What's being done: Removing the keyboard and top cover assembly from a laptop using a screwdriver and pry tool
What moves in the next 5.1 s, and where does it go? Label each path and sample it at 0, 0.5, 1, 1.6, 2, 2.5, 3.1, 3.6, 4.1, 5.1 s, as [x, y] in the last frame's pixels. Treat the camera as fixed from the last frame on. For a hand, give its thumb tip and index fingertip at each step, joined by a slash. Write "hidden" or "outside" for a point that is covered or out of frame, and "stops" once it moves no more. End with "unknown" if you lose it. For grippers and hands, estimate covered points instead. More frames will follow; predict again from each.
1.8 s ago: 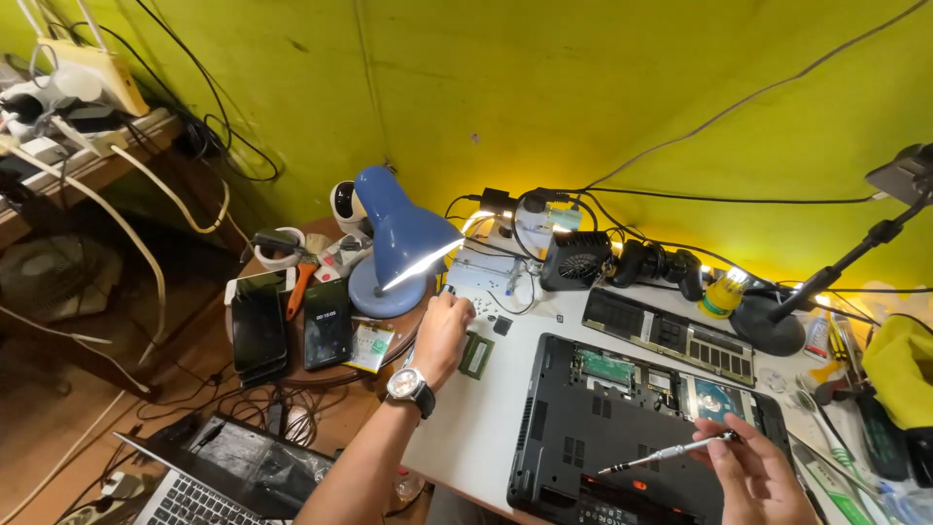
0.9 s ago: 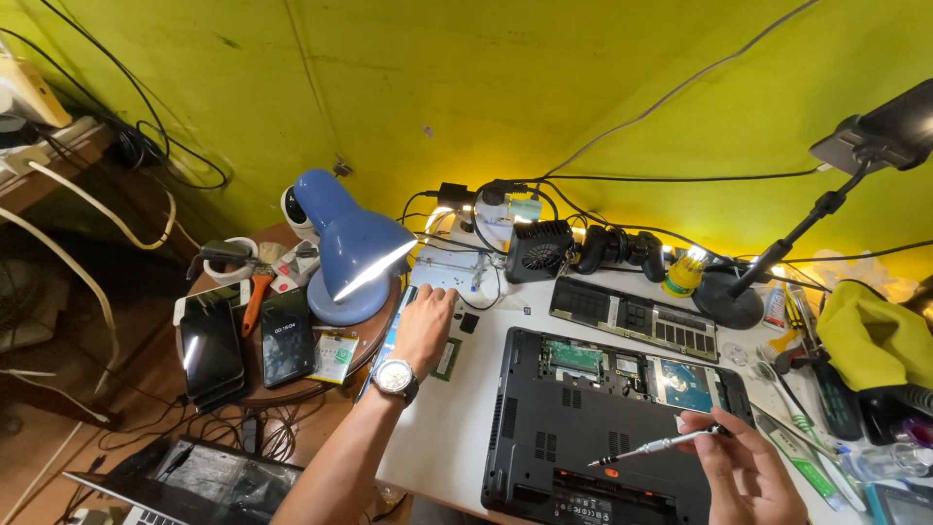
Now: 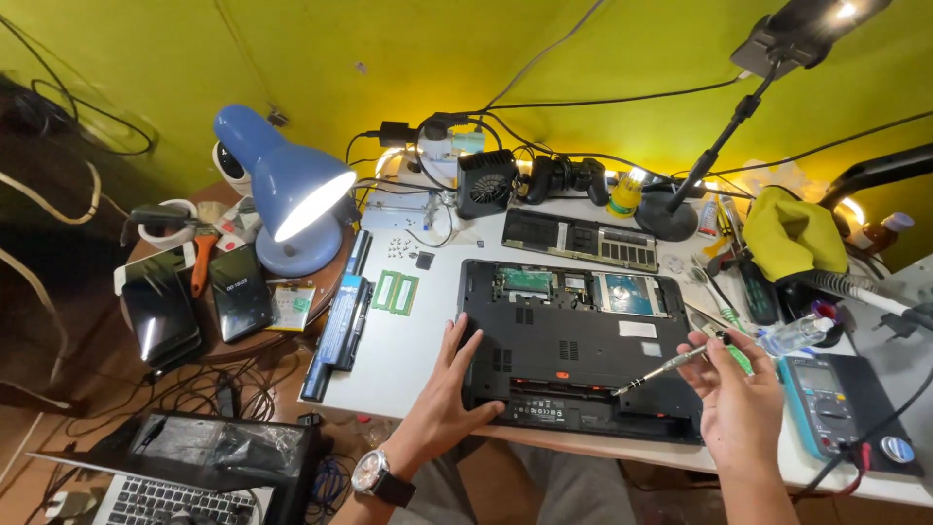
silver precision screwdriver: [668, 366] [496, 361] [482, 372] [485, 365] [485, 356] [451, 378] [442, 383] [444, 377] [434, 389] [688, 382]
left hand: [500, 403]/[484, 329] [446, 360]/[458, 336] [448, 369]/[457, 342] [487, 377]/[488, 381] [503, 377]/[478, 368] [427, 390]/[437, 383] [435, 392]/[448, 385] [447, 389]/[449, 394] [442, 401]/[457, 392] [609, 400]/[623, 370]
right hand: [714, 342]/[728, 331] [517, 358]/[521, 336] [499, 366]/[503, 344] [482, 376]/[489, 368] [487, 376]/[498, 356] [463, 373]/[473, 351] [449, 398]/[446, 365] [448, 390]/[448, 359] [447, 402]/[440, 376] [691, 394]/[730, 357]

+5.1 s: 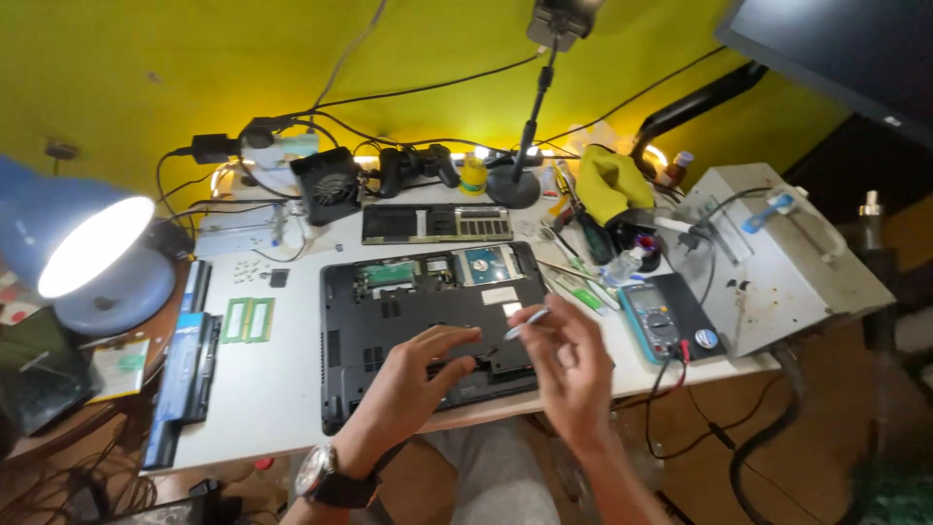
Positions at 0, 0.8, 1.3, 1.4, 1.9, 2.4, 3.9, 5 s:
silver precision screwdriver: [525, 324] [660, 328] [672, 322] [673, 317] [632, 318] [641, 315] [593, 314] [565, 296]
left hand: [473, 361]/[484, 330] [542, 413]/[559, 395] [538, 414]/[561, 394] [538, 414]/[558, 395] [539, 413]/[556, 396] [540, 414]/[556, 398] [354, 334]/[355, 328] [317, 339]/[325, 327]
right hand: [531, 334]/[551, 292] [625, 343]/[639, 311] [626, 342]/[642, 307] [633, 337]/[649, 304] [605, 341]/[607, 307] [608, 337]/[634, 301] [601, 328]/[610, 326] [587, 333]/[588, 314]

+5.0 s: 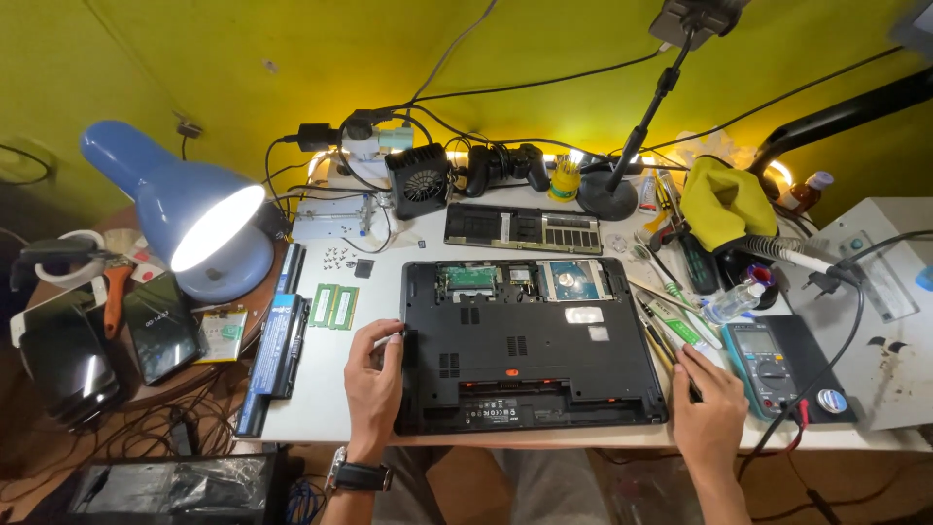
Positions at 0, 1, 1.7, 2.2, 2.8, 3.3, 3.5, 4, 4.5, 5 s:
black laptop: [525, 346] [525, 346] [525, 346] [517, 349] [482, 373] [484, 368] [483, 357] stops
teal multimeter: [762, 366] [762, 366] [762, 366] [762, 366] [762, 366] [762, 366] [762, 366] [760, 356] [741, 351] [752, 361]
left hand: [393, 339]/[402, 327] [394, 338]/[403, 327] [398, 337]/[409, 328] [419, 359]/[401, 328] [360, 384]/[356, 360] [356, 386]/[351, 364] [356, 387]/[351, 365] [356, 386]/[353, 365] [348, 362]/[343, 346] [461, 244]/[453, 238]
right hand: [676, 371]/[679, 349] [674, 369]/[673, 351] [651, 379]/[652, 368] [637, 364]/[645, 358] [612, 398]/[609, 388] [668, 404]/[667, 384] [693, 393]/[712, 374] [771, 388]/[786, 375] [731, 387]/[756, 373] [583, 254]/[596, 247]

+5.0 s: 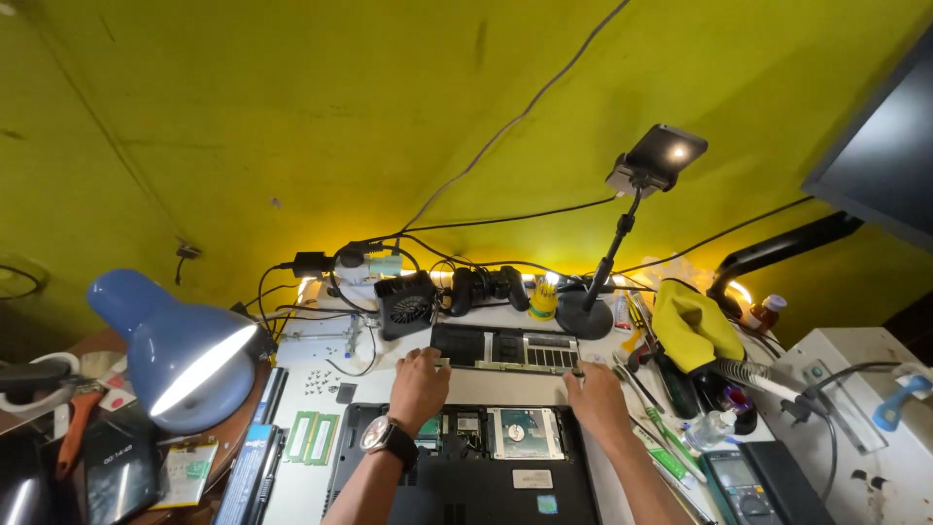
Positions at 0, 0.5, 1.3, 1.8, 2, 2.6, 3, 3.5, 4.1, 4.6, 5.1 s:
black laptop: [464, 478] [464, 478] [462, 505] outside outside outside [442, 514] [445, 508] [468, 501] stops
silver precision screwdriver: [663, 462] [663, 462] [663, 462] [663, 462] [663, 462] [663, 462] [647, 434] [610, 437] [652, 466] stops
long black access cover panel: [504, 350] [534, 288] [511, 355] stops
yellow utility knife: [674, 490] [674, 490] [674, 490] [674, 490] [674, 490] [674, 490] [648, 447] [614, 450] [644, 505] stops
green and white toothbrush: [655, 417] [655, 417] [655, 417] [655, 417] [655, 417] [655, 417] [655, 417] [655, 417] [631, 411] [673, 450] [673, 450]
green and white tube: [668, 455] [668, 455] [668, 455] [668, 455] [668, 455] [668, 455] [639, 439] [604, 420] [647, 445] stops
left hand: [447, 366]/[439, 359] [457, 298]/[459, 306] [405, 466]/[390, 431] outside/[384, 479] outside/[425, 492] outside/[383, 514] outside/[337, 496] outside/[339, 498] outside/[333, 502] outside/[344, 506] outside/[465, 473]
right hand: [567, 374]/[578, 365] [638, 305]/[633, 328] [576, 444]/[598, 435] [611, 507]/[636, 496] [655, 519]/[679, 507] [608, 517]/[623, 488] [643, 462]/[664, 440] [604, 454]/[609, 431] [627, 423]/[652, 416] [681, 488]/[664, 462] [693, 504]/[676, 481]

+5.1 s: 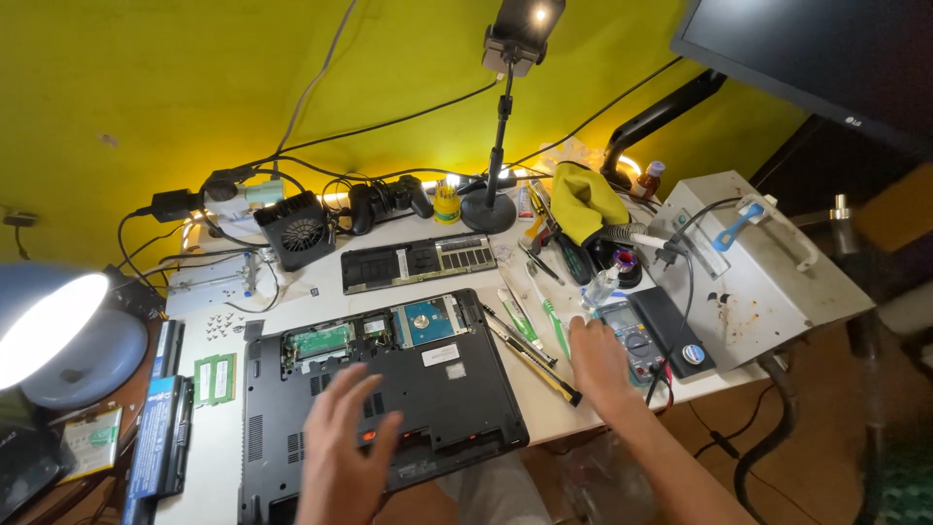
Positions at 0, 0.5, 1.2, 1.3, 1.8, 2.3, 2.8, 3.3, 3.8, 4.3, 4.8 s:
yellow utility knife: [542, 372] [555, 354] [570, 367] [573, 367] [575, 357] stops
thin metal pry tool: hidden hidden hidden hidden [610, 381] [458, 347] [434, 366] [467, 357] [513, 363] [516, 376] [528, 391]
left hand: [397, 417]/[378, 375] [553, 371]/[552, 336] [575, 393]/[578, 379] [575, 387]/[578, 376] [622, 394]/[622, 374] [440, 353]/[446, 347] [411, 361]/[408, 358] [401, 370]/[396, 360] [401, 388]/[375, 350] [468, 381]/[458, 346] [490, 367]/[487, 349]
right hand: [594, 357]/[580, 342] [594, 389]/[586, 365] [610, 432]/[601, 409] [613, 438]/[604, 412] [623, 390]/[611, 385] [479, 350]/[479, 343] [456, 383]/[454, 366] [475, 355]/[475, 353] [521, 354]/[516, 350] [527, 368]/[522, 369] [531, 383]/[525, 388]

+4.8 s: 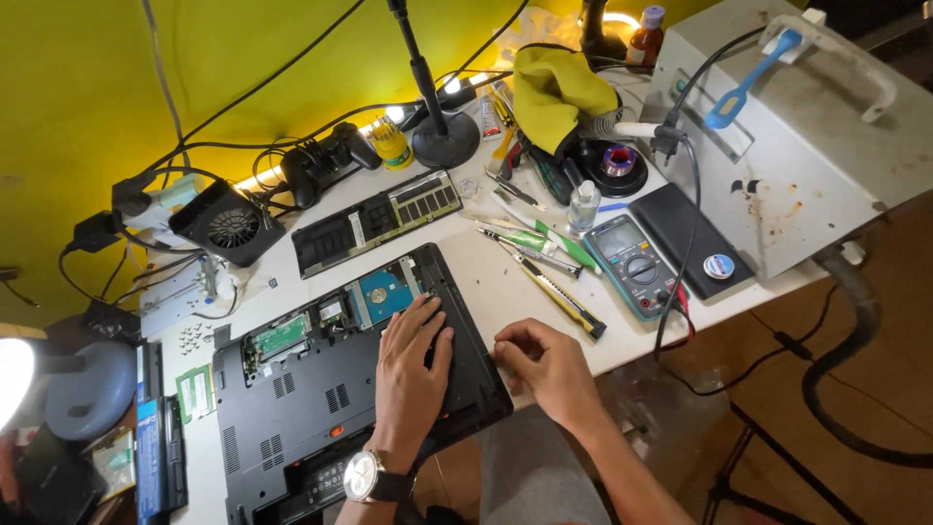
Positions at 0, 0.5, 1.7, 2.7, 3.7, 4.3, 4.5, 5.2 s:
thin metal pry tool: [496, 354] [499, 364] [490, 358] [495, 361] [497, 350] [489, 352] [505, 346] [580, 321]
optical disc drive: hidden hidden hidden hidden hidden [483, 338] [485, 330] [519, 316]
left hand: [448, 334]/[445, 313] [441, 331]/[442, 318] [445, 336]/[447, 316] [451, 343]/[463, 323] [463, 346]/[472, 321] [467, 347]/[470, 333] [468, 346]/[475, 328] [516, 340]/[526, 310]
right hand: [496, 345]/[493, 350] [498, 350]/[496, 352] [499, 358]/[494, 357] [499, 364]/[493, 359] [502, 353]/[498, 357] [491, 353]/[486, 354] [510, 344]/[502, 348] [570, 319]/[559, 306]

